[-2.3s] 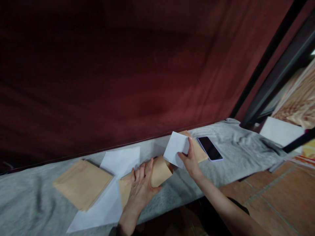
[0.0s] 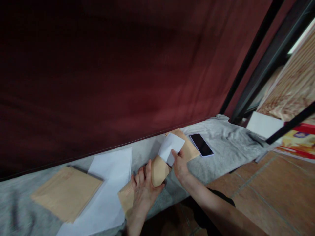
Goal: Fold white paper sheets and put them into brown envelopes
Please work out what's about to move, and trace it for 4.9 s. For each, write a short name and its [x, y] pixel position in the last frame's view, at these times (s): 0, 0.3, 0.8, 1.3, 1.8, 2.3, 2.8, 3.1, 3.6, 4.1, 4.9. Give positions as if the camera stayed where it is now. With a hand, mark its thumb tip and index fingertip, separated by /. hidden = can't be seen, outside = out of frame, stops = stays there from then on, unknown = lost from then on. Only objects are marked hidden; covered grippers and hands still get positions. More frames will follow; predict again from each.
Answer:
folded white paper sheet: [171, 147] [168, 148] [167, 150] [165, 154] [162, 158] hidden hidden hidden hidden hidden hidden
brown envelope: [145, 182] [142, 182] [136, 182] [138, 181] [140, 181] [142, 179] [142, 178] [145, 174] [147, 153] [143, 156] [154, 166]
left hand: [159, 181]/[149, 161] [155, 178]/[145, 160] [150, 179]/[143, 161] [151, 180]/[144, 161] [154, 180]/[146, 161] [155, 182]/[148, 162] [156, 181]/[148, 161] [155, 181]/[151, 163] [150, 168]/[148, 168] [154, 172]/[151, 170] [156, 186]/[149, 178]
right hand: [172, 150]/[174, 147] [168, 153]/[169, 150] [176, 148]/[175, 146] [171, 154]/[171, 153] [166, 161]/[167, 161] [164, 168]/[163, 168] [163, 166]/[162, 161] [166, 167]/[166, 165] [163, 165]/[164, 161] [162, 164]/[162, 163] [167, 168]/[162, 160]

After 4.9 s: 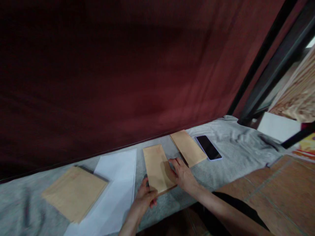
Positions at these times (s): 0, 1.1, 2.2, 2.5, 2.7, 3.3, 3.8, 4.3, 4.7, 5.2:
left hand: [161, 190]/[154, 181] [160, 156]/[161, 148] [172, 200]/[169, 185] [178, 214]/[171, 184] [180, 219]/[171, 183] [179, 228]/[175, 189] [176, 225]/[175, 188] [166, 212]/[172, 190] [160, 197]/[168, 190] [156, 192]/[162, 191]
right hand: [172, 171]/[167, 163] [163, 185]/[159, 175] [165, 183]/[160, 176] [166, 178]/[160, 169] [163, 171]/[159, 160] [161, 173]/[156, 163] [151, 169]/[146, 162] [154, 166]/[151, 157] [163, 187]/[160, 173] [169, 188]/[162, 185]

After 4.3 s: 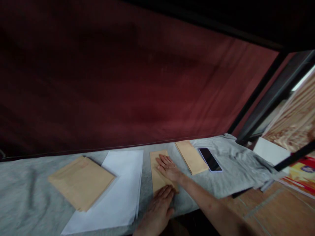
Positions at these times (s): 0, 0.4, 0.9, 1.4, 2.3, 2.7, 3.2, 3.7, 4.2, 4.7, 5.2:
brown envelope: [162, 172] [163, 170] [163, 171] [163, 169] [164, 161] [166, 165] [165, 173] [166, 173] stops
left hand: [169, 212]/[176, 193] [165, 197]/[172, 192] [161, 192]/[166, 192] [157, 192]/[154, 181] [166, 179]/[163, 173] [172, 184]/[167, 178] [162, 190]/[157, 181] [156, 187]/[159, 188] [167, 162]/[165, 154] [170, 166]/[170, 158] [175, 184]/[175, 171]
right hand: [159, 168]/[157, 160] [168, 189]/[164, 176] [173, 191]/[167, 187] [168, 211]/[162, 193] [178, 180]/[171, 174] [176, 181]/[173, 181] [178, 179]/[174, 185] [170, 217]/[163, 194] [171, 222]/[163, 194] [175, 222]/[163, 202] [183, 175]/[175, 178]

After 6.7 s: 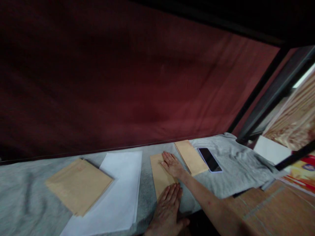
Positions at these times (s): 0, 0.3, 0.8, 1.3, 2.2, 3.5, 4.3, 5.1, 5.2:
left hand: [187, 226]/[183, 191] [188, 227]/[184, 194] [184, 228]/[186, 195] [183, 228]/[186, 197] [175, 222]/[183, 210] [172, 165]/[171, 157] [178, 216]/[176, 196] [164, 192]/[160, 175] [160, 181]/[153, 171]
right hand: [163, 163]/[162, 154] [165, 181]/[161, 168] [162, 167]/[158, 158] [160, 178]/[157, 166] [182, 218]/[173, 197] [182, 208]/[172, 197] [187, 199]/[179, 194] [178, 190]/[178, 191] [178, 184]/[179, 185]

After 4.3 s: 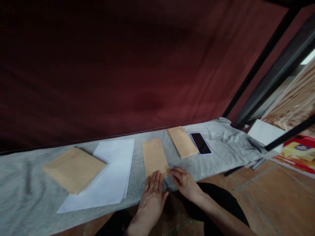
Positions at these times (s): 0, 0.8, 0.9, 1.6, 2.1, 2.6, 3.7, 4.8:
brown envelope: [156, 158] [155, 157] [155, 155] [152, 143] [150, 144] [146, 141] [152, 145] [157, 151]
left hand: [165, 192]/[164, 176] [153, 173]/[150, 159] [149, 164]/[143, 156] [151, 160]/[150, 157] [150, 157]/[148, 157] [154, 158]/[155, 158] [150, 166]/[144, 152] [172, 186]/[163, 167]
right hand: [174, 178]/[167, 174] [164, 171]/[166, 172] [164, 166]/[166, 167] [159, 155]/[157, 154] [157, 163]/[154, 148] [162, 144]/[156, 145] [162, 160]/[165, 161] [171, 164]/[172, 168]

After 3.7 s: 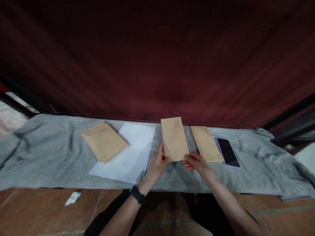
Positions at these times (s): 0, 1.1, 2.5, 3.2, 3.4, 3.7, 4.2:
brown envelope: [174, 139] [176, 145] stops
left hand: [168, 159]/[164, 143] [188, 186]/[181, 163] [171, 174]/[169, 159] [173, 174]/[176, 159] [172, 173]/[173, 158] [173, 169]/[175, 156] [178, 155]/[182, 145]
right hand: [182, 157]/[185, 158] [188, 162]/[189, 167] [181, 173]/[186, 159] [179, 176]/[179, 162] [178, 176]/[181, 161] [177, 176]/[182, 160] [174, 175]/[180, 161]

